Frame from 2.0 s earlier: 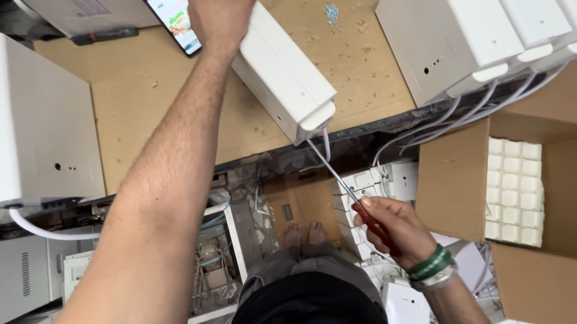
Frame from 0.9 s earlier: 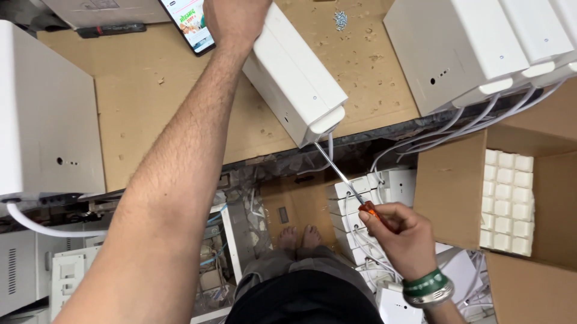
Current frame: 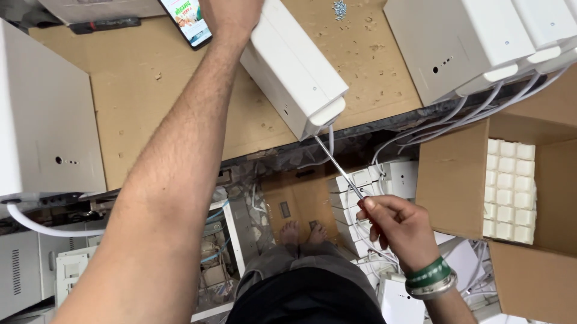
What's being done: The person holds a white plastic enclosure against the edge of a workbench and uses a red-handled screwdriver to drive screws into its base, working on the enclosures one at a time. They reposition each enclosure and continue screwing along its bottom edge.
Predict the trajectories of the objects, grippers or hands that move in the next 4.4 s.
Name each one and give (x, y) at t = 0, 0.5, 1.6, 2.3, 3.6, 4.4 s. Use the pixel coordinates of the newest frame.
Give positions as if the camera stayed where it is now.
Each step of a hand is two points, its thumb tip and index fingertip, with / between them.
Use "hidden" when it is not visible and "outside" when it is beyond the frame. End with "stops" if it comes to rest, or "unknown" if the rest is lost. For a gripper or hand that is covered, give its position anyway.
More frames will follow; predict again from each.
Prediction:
white plastic enclosure: (289, 69) (286, 73) (279, 70) (273, 71) (273, 66) (279, 54)
red-handled screwdriver: (359, 195) (351, 197) (351, 194) (346, 192) (342, 195) (345, 184)
left hand: outside outside/(233, 2) outside outside outside outside
right hand: (368, 205)/(363, 204) (365, 203)/(357, 208) (361, 205)/(357, 209) (351, 207)/(357, 196) (361, 192)/(350, 211) (356, 205)/(354, 198)

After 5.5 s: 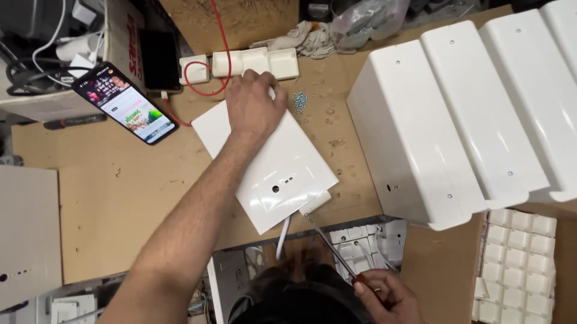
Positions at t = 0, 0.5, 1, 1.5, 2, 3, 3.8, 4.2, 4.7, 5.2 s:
red-handled screwdriver: (347, 267) (351, 268) (353, 270) (358, 278) (353, 282) (354, 289) (352, 279) (356, 272) (349, 281) (348, 278)
left hand: (279, 91)/(271, 85) (274, 89)/(269, 85) (310, 264)/(304, 240) (313, 268)/(306, 261) (330, 254)/(323, 249) (325, 246)/(325, 244) (323, 243)/(324, 243) (323, 245)/(325, 241) (324, 241)/(324, 239) (321, 241)/(322, 237)
right hand: (361, 284)/(360, 278) (359, 289)/(351, 286) (356, 291)/(368, 281) (372, 304)/(361, 292) (358, 312)/(369, 291) (367, 316)/(347, 319) (364, 309)/(370, 293) (368, 304)/(358, 295) (370, 305)/(353, 302) (368, 298)/(352, 299)

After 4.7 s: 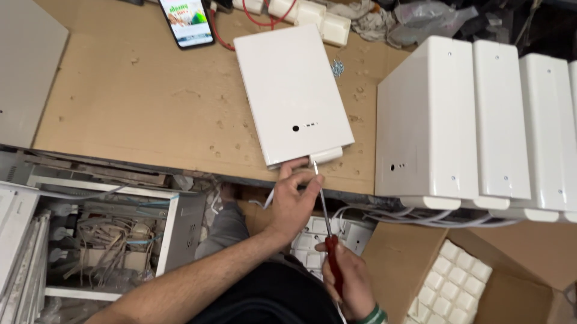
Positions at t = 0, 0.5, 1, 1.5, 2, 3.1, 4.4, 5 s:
right hand: (342, 250)/(325, 247) (341, 245)/(324, 245) (340, 248)/(321, 243) (350, 246)/(328, 238) (348, 243)/(348, 230) (349, 244)/(340, 234) (345, 244)/(326, 238) (345, 243)/(326, 239)

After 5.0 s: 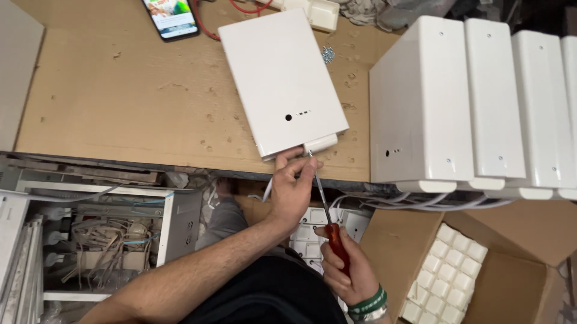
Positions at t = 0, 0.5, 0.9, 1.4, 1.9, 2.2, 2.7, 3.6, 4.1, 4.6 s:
left hand: (315, 162)/(321, 167) (313, 163)/(320, 170) (315, 163)/(320, 168) (316, 164)/(321, 168) (317, 164)/(319, 170) (312, 164)/(317, 168) (312, 172)/(300, 152) (316, 176)/(303, 152) (317, 170)/(307, 151) (315, 169)/(306, 151)
right hand: (342, 235)/(322, 231) (350, 236)/(337, 230) (338, 234)/(348, 221) (338, 237)/(345, 226) (337, 235)/(345, 226) (342, 235)/(320, 235) (342, 234)/(324, 236) (335, 231)/(345, 220) (355, 234)/(323, 229) (336, 236)/(345, 220)

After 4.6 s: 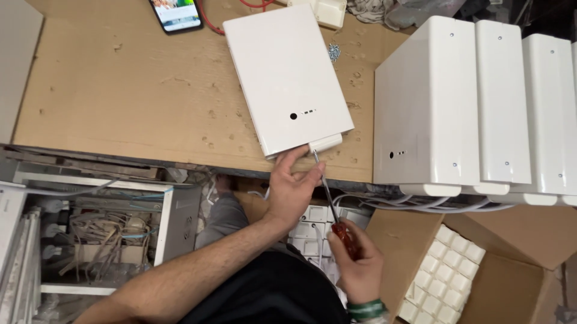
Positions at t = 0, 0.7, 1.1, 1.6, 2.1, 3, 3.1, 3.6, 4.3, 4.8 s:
left hand: (322, 167)/(313, 148) (319, 165)/(314, 148) (321, 164)/(316, 150) (320, 164)/(315, 146) (322, 165)/(315, 149) (319, 163)/(312, 148) (321, 163)/(315, 149) (316, 159)/(315, 160) (317, 167)/(328, 164) (313, 160)/(325, 162)
right hand: (341, 235)/(351, 219) (346, 236)/(351, 222) (342, 235)/(342, 224) (342, 238)/(342, 224) (342, 234)/(355, 222) (354, 236)/(344, 231) (346, 237)/(344, 231) (340, 235)/(352, 228) (343, 251)/(339, 239) (347, 243)/(331, 241)

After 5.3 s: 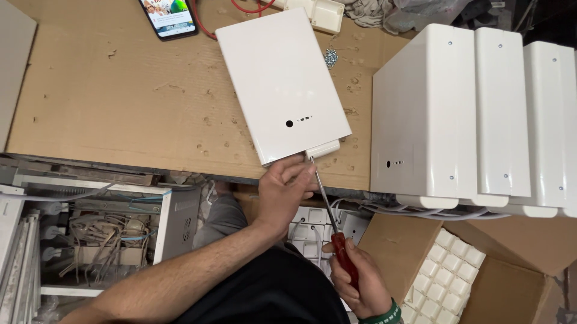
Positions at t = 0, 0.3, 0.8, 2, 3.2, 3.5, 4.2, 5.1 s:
red-handled screwdriver: (334, 223) (341, 222) (333, 227) (369, 249) (356, 244) (357, 234) (338, 249) (327, 244)
small metal screw: hidden hidden hidden hidden hidden hidden (299, 185) (279, 169)
left hand: (311, 169)/(308, 162) (313, 171)/(310, 156) (318, 174)/(310, 159) (250, 220)/(249, 218) (340, 53)/(344, 54) (360, 133)/(362, 123) (289, 182)/(299, 183) (270, 175)/(284, 164)
right hand: (350, 241)/(324, 248) (342, 242)/(335, 236) (340, 246)/(338, 238) (362, 270)/(360, 267) (354, 261)/(360, 259) (357, 263)/(363, 254) (345, 285)/(351, 269) (336, 276)/(328, 266)

